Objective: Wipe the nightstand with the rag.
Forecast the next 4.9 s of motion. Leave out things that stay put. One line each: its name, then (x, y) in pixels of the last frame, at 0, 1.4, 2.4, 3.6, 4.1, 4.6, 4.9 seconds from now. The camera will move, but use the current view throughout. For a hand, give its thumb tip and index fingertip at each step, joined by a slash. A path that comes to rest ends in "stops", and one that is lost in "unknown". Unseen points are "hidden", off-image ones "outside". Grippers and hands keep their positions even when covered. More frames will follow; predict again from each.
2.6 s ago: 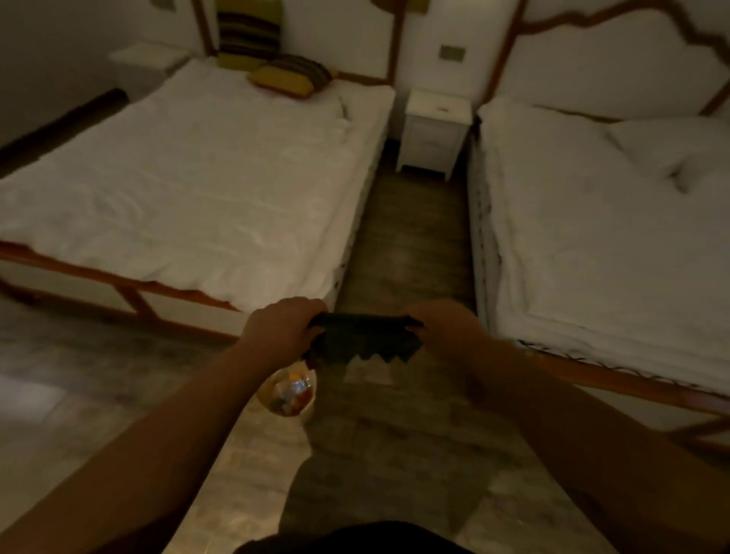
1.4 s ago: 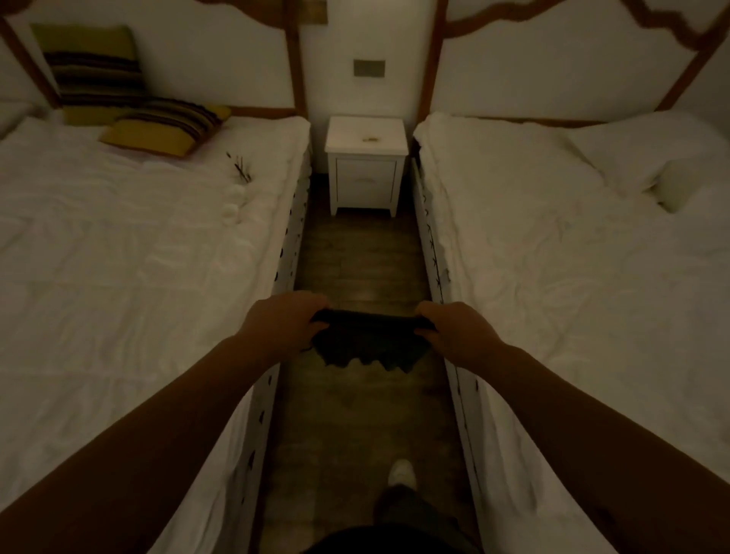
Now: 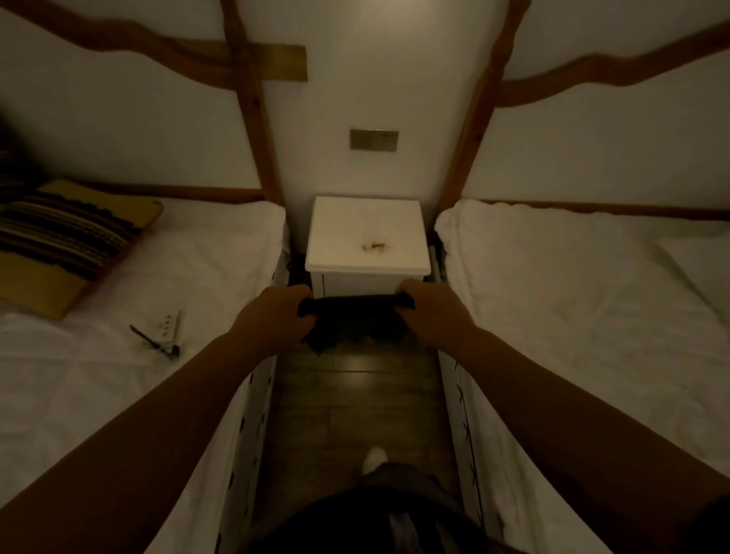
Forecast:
dark rag: (356, 319) (328, 182) (333, 208) (337, 260) (371, 213) (357, 221) (340, 236)
left hand: (312, 313)/(307, 315) (320, 171)/(324, 172) (333, 249)/(324, 236) (327, 241)/(322, 231) stops
right hand: (397, 306)/(396, 300) (335, 174)/(338, 184) (323, 217)/(323, 203) (329, 266)/(326, 262) (367, 205)/(376, 202) (356, 224)/(359, 215) (341, 243)/(341, 231)

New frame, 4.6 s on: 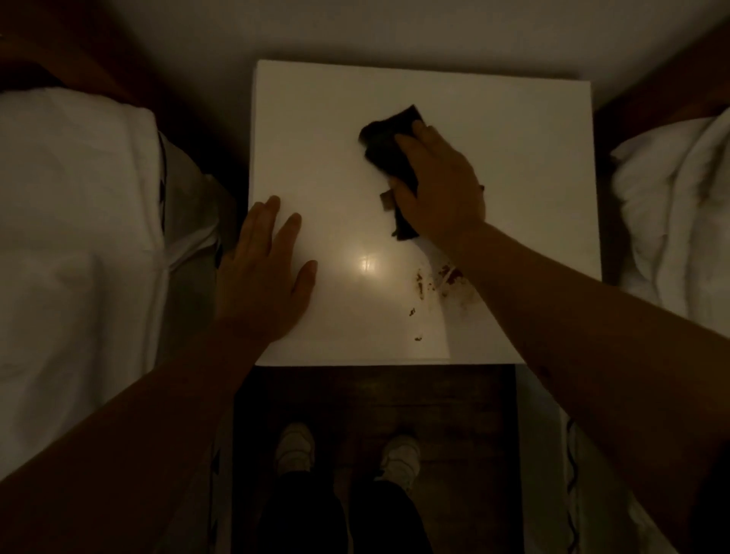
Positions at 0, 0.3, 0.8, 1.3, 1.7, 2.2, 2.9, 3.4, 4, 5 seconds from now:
dark rag: (397, 166) (345, 230) (327, 307) (514, 164) (410, 253) (531, 253) (368, 311) (507, 302) (298, 318) (248, 424)
left hand: (311, 260)/(291, 217) (298, 258)/(290, 217) (292, 257)/(288, 216) (331, 257)/(310, 210) (329, 258)/(310, 211) (329, 256)/(310, 211) (307, 295)/(307, 256) (299, 296)/(300, 258) (270, 281)/(280, 253) (237, 413)/(237, 389)
right hand: (392, 178)/(404, 138) (348, 256)/(345, 210) (338, 338)/(335, 285) (517, 178)/(521, 145) (413, 279)/(413, 239) (523, 264)/(528, 223) (359, 346)/(373, 309) (501, 312)/(508, 292) (287, 354)/(304, 305) (256, 441)/(240, 388)

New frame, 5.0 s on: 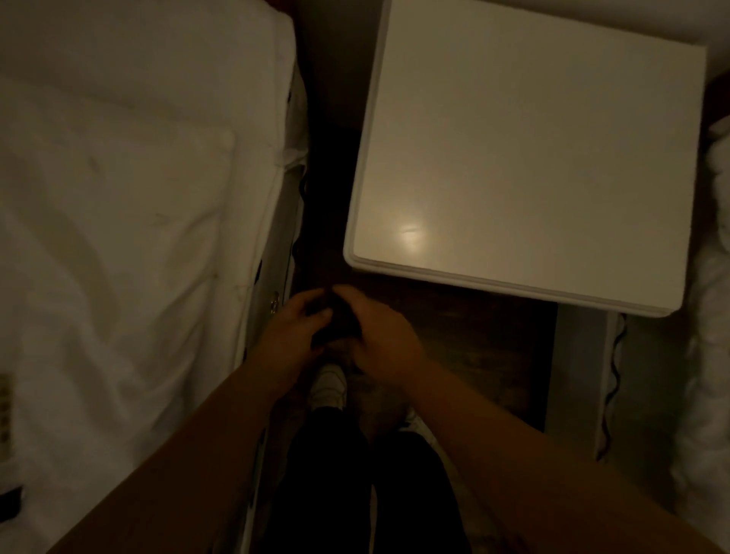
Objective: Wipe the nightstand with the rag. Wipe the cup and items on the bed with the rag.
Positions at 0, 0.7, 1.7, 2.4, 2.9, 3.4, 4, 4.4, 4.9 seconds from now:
dark rag: (338, 320) (245, 307) outside outside outside outside outside outside outside
left hand: (329, 309)/(329, 289) (214, 319)/(189, 290) outside outside outside outside outside outside outside
right hand: (343, 336)/(336, 286) (287, 267)/(274, 247) outside outside outside outside outside outside outside

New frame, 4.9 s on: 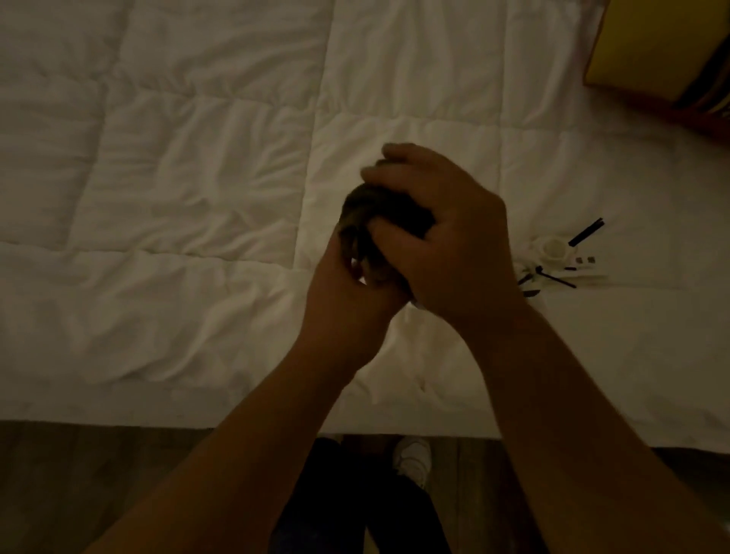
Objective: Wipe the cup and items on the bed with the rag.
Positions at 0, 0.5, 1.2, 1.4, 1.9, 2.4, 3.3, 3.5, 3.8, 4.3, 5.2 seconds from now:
dark rag: (382, 223) (438, 238) (482, 314) (497, 312) (471, 282) (486, 264) (466, 272) (474, 261) (499, 267) (463, 279) (612, 341)
white mug: (367, 265) (398, 268) (309, 238) (304, 243) stops
white mug: (423, 272) (423, 272) (423, 272) (423, 272) (440, 300) (459, 300) (414, 274) (441, 291) (450, 284) (426, 267) (399, 247)
left hand: (413, 261)/(386, 205) (411, 297)/(367, 220) (352, 277)/(324, 204) (448, 288)/(412, 206) (468, 312)/(471, 269) (454, 300)/(446, 245) (443, 273)/(399, 248) (454, 301)/(425, 253) (455, 303)/(427, 225) (441, 291)/(436, 204) (522, 304)/(498, 258)
right hand: (378, 211)/(375, 164) (437, 222)/(415, 217) (503, 289)/(497, 267) (525, 286)/(517, 266) (460, 280)/(480, 242) (496, 254)/(453, 244) (465, 264)/(492, 227) (478, 242)/(475, 226) (508, 248)/(469, 235) (458, 267)/(461, 240) (619, 324)/(626, 304)

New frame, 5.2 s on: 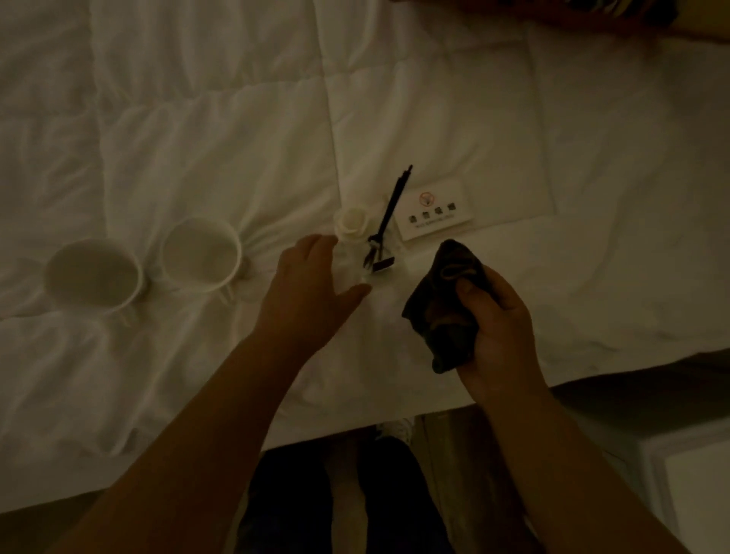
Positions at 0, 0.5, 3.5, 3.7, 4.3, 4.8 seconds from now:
dark rag: (447, 305) (451, 261) hidden (430, 284) (516, 263) (527, 244)
glass reed diffuser with white rose: (378, 251) (397, 245) hidden hidden (322, 242) (323, 241)
left hand: (367, 281)/(336, 234) (391, 246)/(393, 217) unknown
right hand: (456, 282)/(452, 260) (437, 270)/(467, 216) unknown

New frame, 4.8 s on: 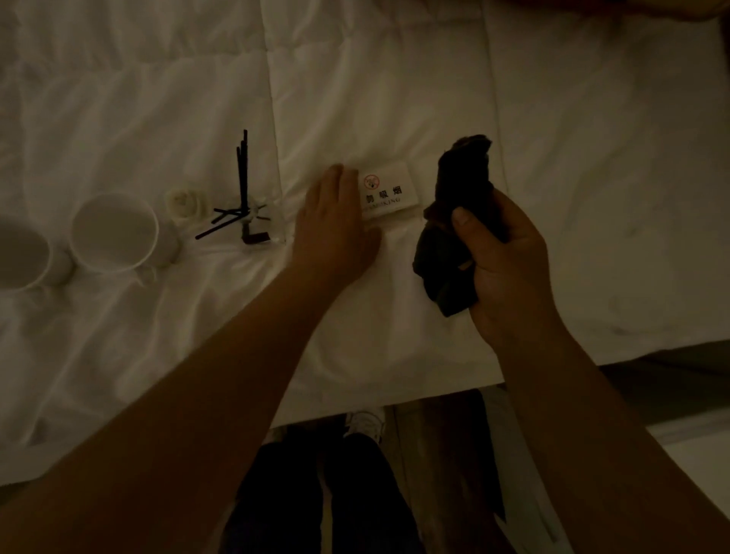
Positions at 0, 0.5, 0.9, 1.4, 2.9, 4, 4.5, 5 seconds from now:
dark rag: (456, 225) (386, 214) (366, 229) (417, 240) (410, 202) (462, 251) (459, 279) (362, 284)
white no-smoking sign: (379, 191) (369, 238) (363, 248) (354, 263) (360, 251) (354, 252) (363, 228) hidden
left hand: (381, 230)/(350, 171) (400, 254)/(379, 222) (384, 279)/(366, 225) (351, 311)/(339, 235) (349, 226)/(380, 228) (330, 248)/(336, 243) (355, 242)/(348, 193) (327, 214)/(380, 230)
right hand: (456, 211)/(464, 179) (382, 223)/(400, 193) (351, 245)/(373, 210) (420, 211)/(410, 203) (407, 207)/(422, 180) (466, 231)/(474, 228) (465, 266)/(474, 257) (347, 335)/(375, 245)

